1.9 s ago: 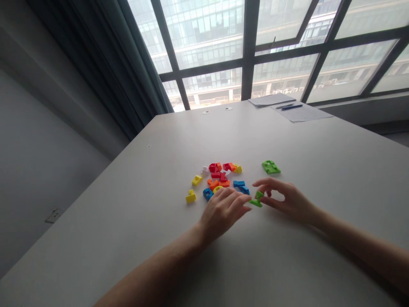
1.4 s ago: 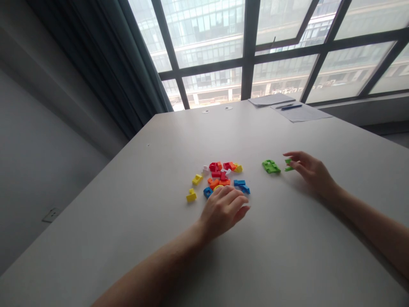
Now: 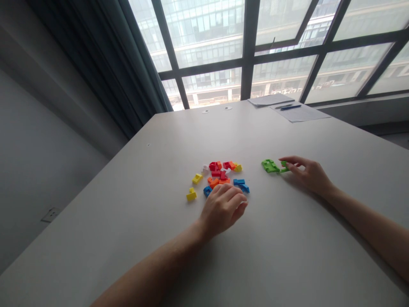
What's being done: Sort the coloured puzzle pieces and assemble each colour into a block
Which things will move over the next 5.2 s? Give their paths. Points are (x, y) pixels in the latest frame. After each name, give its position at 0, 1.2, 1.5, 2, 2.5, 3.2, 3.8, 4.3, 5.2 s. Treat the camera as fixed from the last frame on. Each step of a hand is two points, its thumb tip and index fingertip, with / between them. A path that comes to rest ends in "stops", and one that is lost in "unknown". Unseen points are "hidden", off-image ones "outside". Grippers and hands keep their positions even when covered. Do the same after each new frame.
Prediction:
small green puzzle piece: (284, 167) (274, 179) (274, 177) (276, 184) (276, 182) (276, 184) (282, 187) (286, 182) (274, 175)
right hand: (286, 164)/(280, 161) (274, 181)/(264, 176) (273, 180)/(267, 175) (277, 180)/(272, 178) (278, 187)/(269, 183) (276, 179)/(279, 182) (285, 191)/(279, 185) (289, 183)/(288, 181) (280, 178)/(277, 178)

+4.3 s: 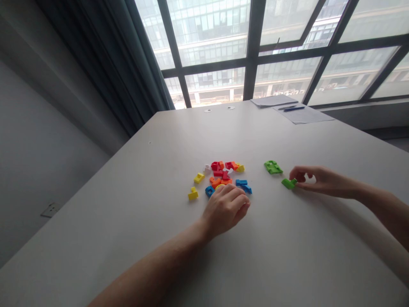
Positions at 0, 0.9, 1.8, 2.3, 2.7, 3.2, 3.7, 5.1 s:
small green puzzle piece: (289, 183) (276, 176) (273, 174) (273, 173) (273, 173) (276, 173) hidden hidden
left hand: (248, 203)/(247, 206) (249, 203)/(247, 205) (249, 202)/(248, 205) (249, 202)/(248, 205) (249, 202)/(248, 205) (249, 203)/(248, 205) (257, 197)/(256, 182) (251, 175)/(246, 175)
right hand: (293, 185)/(291, 183) (283, 180)/(280, 179) (278, 176)/(278, 175) (279, 176)/(278, 175) (279, 176)/(277, 175) (288, 169)/(284, 164) (287, 170)/(286, 165) (286, 174)/(281, 174)

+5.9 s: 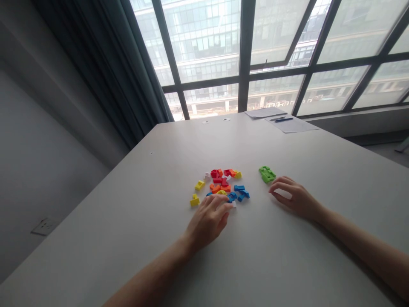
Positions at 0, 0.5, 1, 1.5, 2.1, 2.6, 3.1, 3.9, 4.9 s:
green puzzle block: (267, 174) (267, 174) (266, 174) (281, 173) (338, 168) (354, 164) (353, 164) stops
left hand: (225, 212)/(234, 208) (224, 214)/(233, 215) (225, 216)/(233, 218) (224, 216)/(233, 218) (225, 215)/(235, 216) (225, 214)/(235, 215) (224, 213)/(235, 214) (229, 216)/(239, 210) (234, 227)/(244, 226)
right hand: (273, 194)/(270, 195) (275, 183)/(270, 170) (272, 182)/(257, 166) (286, 179)/(270, 165) (341, 172)/(325, 162) (351, 152)/(341, 156) (341, 157)/(322, 154) (259, 194)/(249, 189) (254, 204)/(247, 203)

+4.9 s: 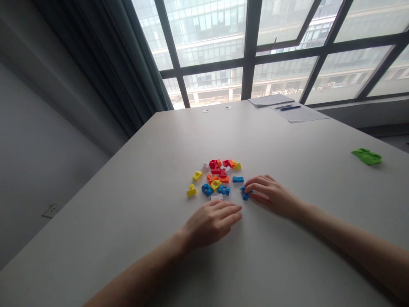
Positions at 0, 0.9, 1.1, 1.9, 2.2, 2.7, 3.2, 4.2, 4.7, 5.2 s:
blue notched puzzle piece: (245, 194) (243, 207) (242, 209) (235, 204) (235, 203) (239, 193) (263, 169) stops
blue puzzle piece with square hole: (207, 189) (207, 189) (207, 189) (207, 189) (207, 189) hidden hidden (207, 190) (209, 188) (230, 209)
left hand: (230, 219)/(240, 218) (233, 211)/(232, 202) (237, 218)/(234, 207) (230, 207)/(233, 206) (235, 211)/(234, 200) (232, 209)/(232, 193) (224, 203)/(228, 192) (209, 193)/(207, 184) (211, 190)/(207, 184) (233, 215)/(231, 205)
right hand: (252, 196)/(245, 195) (244, 203)/(243, 202) (242, 205)/(243, 205) (242, 212)/(238, 205) (244, 205)/(241, 201) (249, 195)/(248, 190) (270, 169)/(269, 167) (271, 169)/(268, 165) (274, 168)/(269, 164) (258, 188)/(249, 185)

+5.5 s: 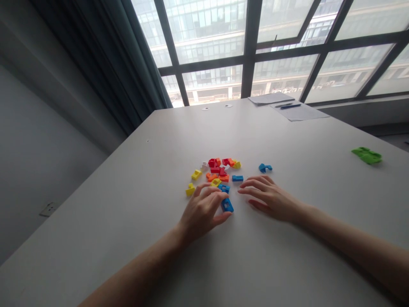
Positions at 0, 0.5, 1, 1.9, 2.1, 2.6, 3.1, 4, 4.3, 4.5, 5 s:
blue notched puzzle piece: (265, 168) (265, 168) (265, 168) (265, 168) (265, 168) (265, 168) (265, 177) stops
blue puzzle piece with square hole: (227, 205) (231, 206) (236, 207) (264, 164) (274, 157) (269, 161) (266, 160) (265, 163) stops
blue bar puzzle piece: (237, 178) (237, 178) (237, 178) (237, 178) (237, 178) (237, 178) (237, 178) (237, 178) (237, 178) (238, 180) (248, 184)
left hand: (231, 211)/(229, 200) (231, 213)/(231, 198) (228, 207)/(224, 200) (225, 205)/(223, 201) (225, 204)/(223, 201) (222, 202)/(225, 200) (221, 202)/(226, 198) (219, 201)/(227, 196) stops
right hand: (249, 203)/(238, 196) (249, 208)/(236, 202) (248, 213)/(239, 209) (267, 169)/(265, 164) (274, 159)/(274, 156) (271, 163)/(266, 159) (266, 178)/(261, 176) (272, 164)/(267, 161) (256, 181)/(246, 175) (249, 191)/(241, 190) (255, 184)/(252, 185)

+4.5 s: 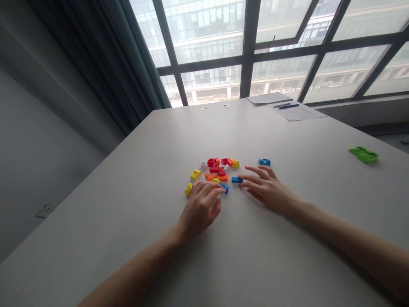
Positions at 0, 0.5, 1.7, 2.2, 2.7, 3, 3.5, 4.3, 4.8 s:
blue bar puzzle piece: (237, 180) (247, 183) (266, 168) (264, 169) (264, 169) hidden hidden hidden hidden
right hand: (248, 191)/(240, 189) (254, 184)/(252, 184) (265, 168)/(263, 162) (270, 173)/(266, 170) (267, 175)/(266, 175) (265, 173)/(266, 172) (265, 173)/(267, 173) (268, 174)/(266, 173) (268, 172)/(268, 170)

